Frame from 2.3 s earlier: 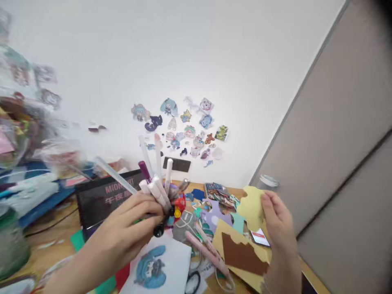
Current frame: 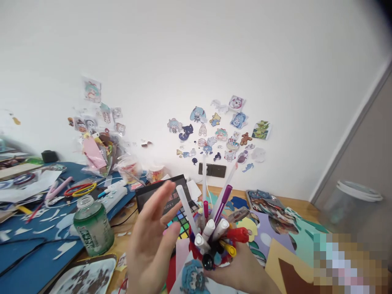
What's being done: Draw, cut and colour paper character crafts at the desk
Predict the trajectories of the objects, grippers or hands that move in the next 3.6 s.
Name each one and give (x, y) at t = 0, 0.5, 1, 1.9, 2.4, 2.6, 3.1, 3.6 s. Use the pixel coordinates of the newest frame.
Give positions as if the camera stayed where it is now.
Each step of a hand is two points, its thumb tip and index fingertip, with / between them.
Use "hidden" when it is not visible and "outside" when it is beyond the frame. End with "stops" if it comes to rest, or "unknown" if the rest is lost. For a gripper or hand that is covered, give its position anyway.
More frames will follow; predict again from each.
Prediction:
polka-dot pen cup with pens: hidden (205, 262) (203, 271) (208, 259) (218, 250) (219, 244) (217, 246) (217, 235)
red pen: hidden (221, 243) (211, 241) (200, 255) (197, 254) (200, 250) (195, 260) (200, 244)
left hand: (174, 219)/(165, 191) (196, 215)/(201, 215) (151, 194)/(160, 186) (149, 209)/(147, 185) (167, 217)/(164, 195) (168, 218)/(168, 202) (174, 221)/(180, 224) (181, 222)/(189, 216)

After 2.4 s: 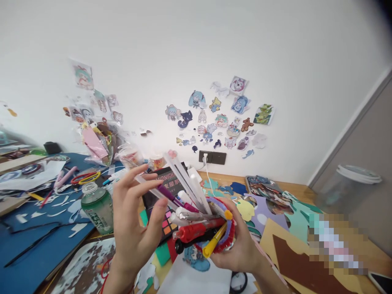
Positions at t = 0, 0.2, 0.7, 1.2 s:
polka-dot pen cup with pens: (216, 227) (216, 222) (215, 224) (215, 215)
red pen: (196, 231) (199, 228) (194, 235) (199, 223)
left hand: (165, 198)/(161, 178) (167, 199)/(166, 185) (172, 202)/(178, 204) (179, 203)/(187, 198)
right hand: (207, 254)/(215, 200) (209, 248)/(216, 197) (208, 248)/(213, 200) (209, 236)/(216, 194)

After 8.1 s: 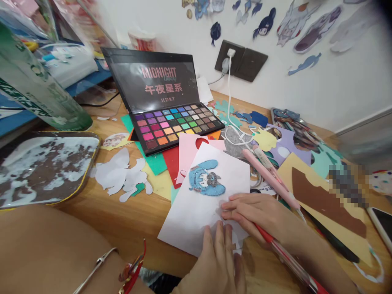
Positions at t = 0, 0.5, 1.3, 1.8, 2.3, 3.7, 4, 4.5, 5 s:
red pen: (288, 259) (337, 243) (358, 225) (294, 209) (290, 200) (285, 197) (290, 208) (295, 214) (294, 215)
white drawing paper: (207, 203) (236, 200) (241, 195) (241, 186) (239, 182) (238, 178) stops
left hand: (234, 273)/(237, 254) (247, 265)/(249, 240) (245, 280)/(249, 238) (234, 272)/(245, 229) (231, 268)/(241, 215) (232, 255)/(245, 219) (232, 260)/(243, 218) (230, 268)/(245, 218) (232, 267)/(243, 217)
right hand: (236, 215)/(225, 217) (259, 195)/(250, 203) (284, 220)/(266, 243) (244, 217)/(264, 223) (245, 208)/(258, 211) (240, 209)/(254, 215) (240, 208)/(255, 221) (240, 206)/(257, 225) (240, 207)/(258, 227)

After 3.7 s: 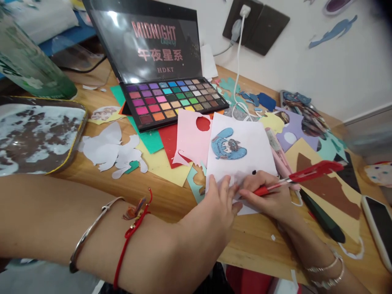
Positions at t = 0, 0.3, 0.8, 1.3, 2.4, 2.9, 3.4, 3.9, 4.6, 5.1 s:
red pen: (288, 180) (293, 192) (296, 198) (295, 198) (294, 196) (294, 197) (288, 179) (298, 200) (297, 197) (297, 196)
left hand: (226, 232)/(242, 201) (226, 236)/(240, 200) (223, 243)/(242, 200) (225, 242)/(240, 199) stops
right hand: (239, 191)/(252, 197) (238, 190)/(253, 203) (239, 188)/(255, 206) (239, 189)/(255, 209) (238, 189)/(255, 209) (237, 192)/(253, 212) (242, 192)/(253, 195) (240, 190)/(255, 207) stops

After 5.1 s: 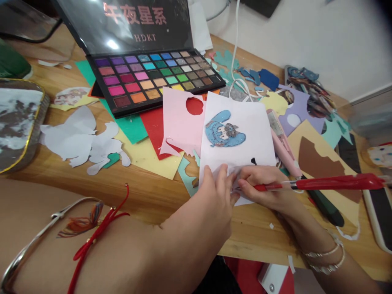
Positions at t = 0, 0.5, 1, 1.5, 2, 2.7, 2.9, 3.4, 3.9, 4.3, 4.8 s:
left hand: (223, 232)/(239, 189) (219, 233)/(236, 196) (220, 230)/(237, 196) (217, 231)/(236, 197) (221, 233)/(236, 195) (219, 217)/(236, 191) (219, 223)/(236, 193) (217, 216)/(236, 189) (221, 212)/(236, 191) (215, 219)/(236, 191) (218, 212)/(235, 194)

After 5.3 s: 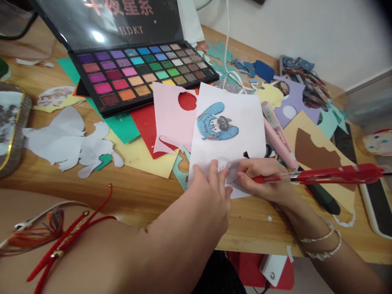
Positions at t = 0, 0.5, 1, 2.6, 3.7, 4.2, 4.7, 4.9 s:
red pen: (300, 176) (299, 175) (325, 165) (299, 163) (293, 170) (347, 157) (366, 161) (374, 161)
white drawing paper: (228, 140) (228, 140) (228, 140) (228, 140) (229, 147) (235, 149) (238, 150) (238, 150)
blue character paper cutout: (217, 123) (217, 123) (217, 123) (217, 123) (217, 123) (222, 124) (216, 111) (235, 157)
left hand: (217, 208)/(234, 188) (214, 213)/(233, 188) (210, 231)/(234, 195) (266, 255)/(273, 242) (243, 228)/(253, 215) (223, 142)/(217, 133) (215, 105)/(229, 77) (251, 134)/(261, 109)
right hand: (237, 173)/(259, 189) (236, 174)/(261, 189) (268, 158)/(273, 161) (244, 174)/(260, 174) (243, 171)/(257, 178) (291, 140)/(294, 160) (297, 140)/(302, 163) (300, 141)/(304, 162)

